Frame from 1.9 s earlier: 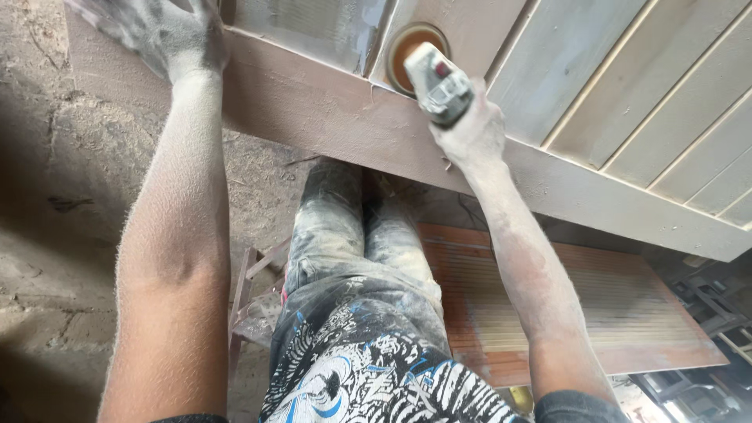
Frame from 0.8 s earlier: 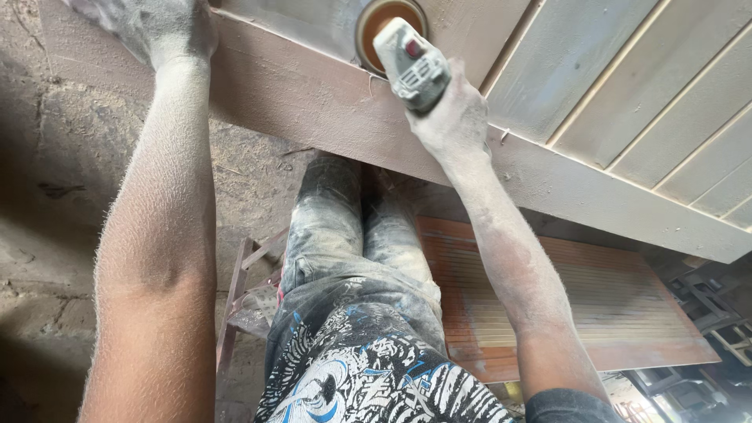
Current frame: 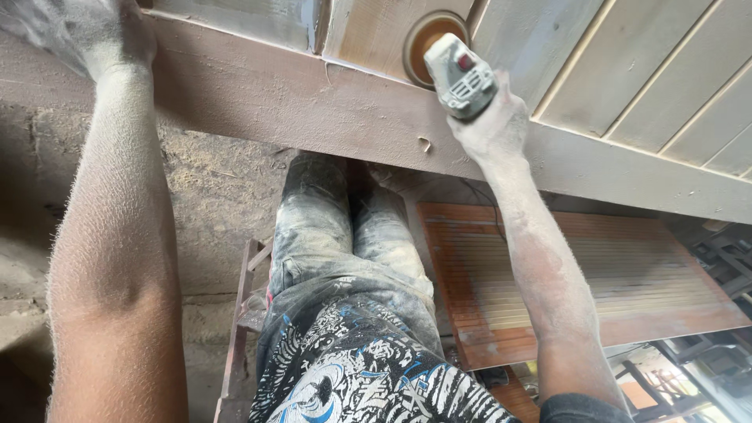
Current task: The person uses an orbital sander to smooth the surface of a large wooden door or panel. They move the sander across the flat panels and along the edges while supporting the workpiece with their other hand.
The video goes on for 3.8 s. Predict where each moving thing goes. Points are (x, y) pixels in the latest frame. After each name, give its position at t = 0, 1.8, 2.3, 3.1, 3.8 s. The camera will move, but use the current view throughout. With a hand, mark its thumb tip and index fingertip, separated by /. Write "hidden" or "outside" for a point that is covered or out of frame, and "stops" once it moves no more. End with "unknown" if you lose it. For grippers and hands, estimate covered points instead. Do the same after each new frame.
gray corded sander with orange disc: (457, 74) hidden outside (371, 27) outside
right hand: (450, 116)/(484, 84) outside (388, 9)/outside (379, 43)/(403, 5) (362, 24)/outside

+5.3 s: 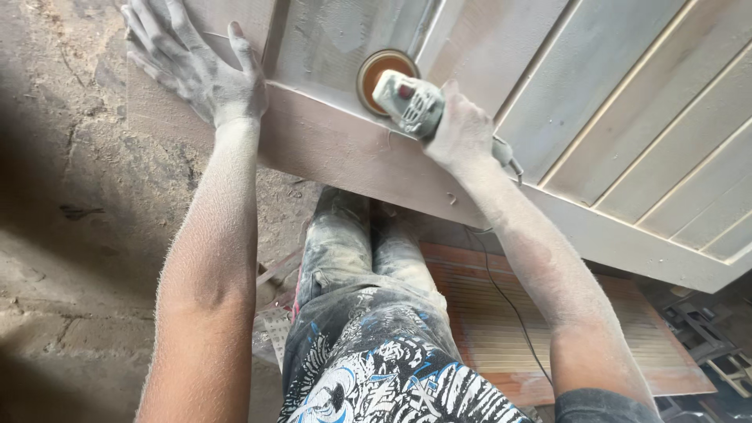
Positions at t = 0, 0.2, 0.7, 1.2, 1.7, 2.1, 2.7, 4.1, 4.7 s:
gray corded sander with orange disc: (411, 103) (461, 45) (475, 20) (499, 21) (525, 22) outside (451, 52) (498, 33) (509, 8)
left hand: (229, 20)/outside (225, 24)/outside (246, 28)/outside (258, 32)/outside outside outside outside outside outside
right hand: (421, 118)/(452, 89) (448, 94)/(485, 59) (469, 58)/(513, 27) outside (514, 62)/(556, 37) outside (449, 69)/(491, 30) (481, 80)/(517, 37) (500, 52)/(549, 17)

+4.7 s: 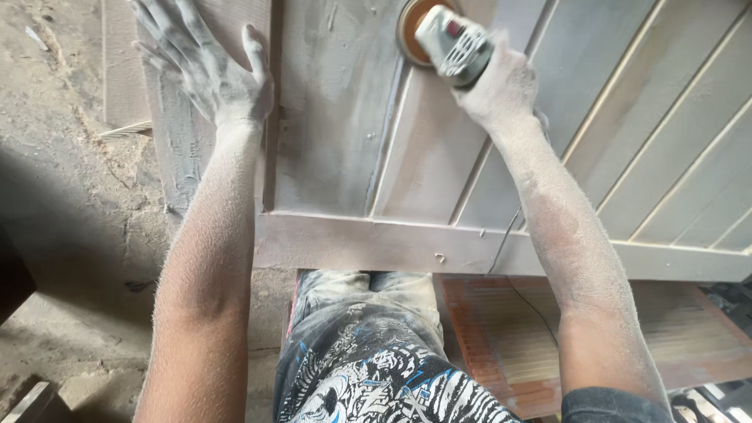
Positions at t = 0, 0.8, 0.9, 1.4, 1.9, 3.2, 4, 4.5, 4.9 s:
gray corded sander with orange disc: (454, 47) (462, 53) outside outside outside outside (456, 75) (401, 191) (390, 149)
left hand: (243, 26)/outside (250, 23)/outside (252, 23)/outside (260, 17)/outside (260, 18)/outside (257, 28)/outside (324, 112)/(305, 100) (424, 203)/(427, 192) (417, 156)/(425, 143)
right hand: (458, 82)/(490, 43) (462, 89)/(499, 47) (471, 45)/outside outside outside (483, 44)/outside (444, 102)/(479, 56) (412, 223)/(408, 168) (408, 177)/(396, 124)

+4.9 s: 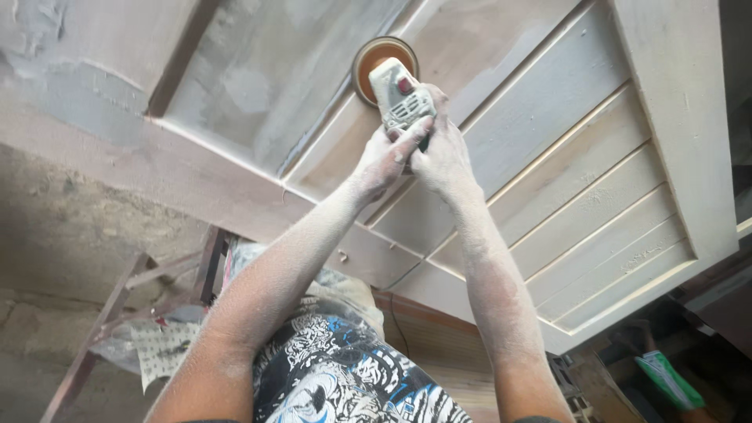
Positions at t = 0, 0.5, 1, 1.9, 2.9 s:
gray corded sander with orange disc: (402, 100) (454, 40) outside outside (578, 40)
left hand: (424, 123)/(427, 115) (481, 65)/(472, 66) outside/(537, 26) outside (608, 64)/(567, 78)
right hand: (404, 136)/(427, 83) (456, 77)/(478, 32) (522, 18)/outside outside (572, 65)/(588, 46)

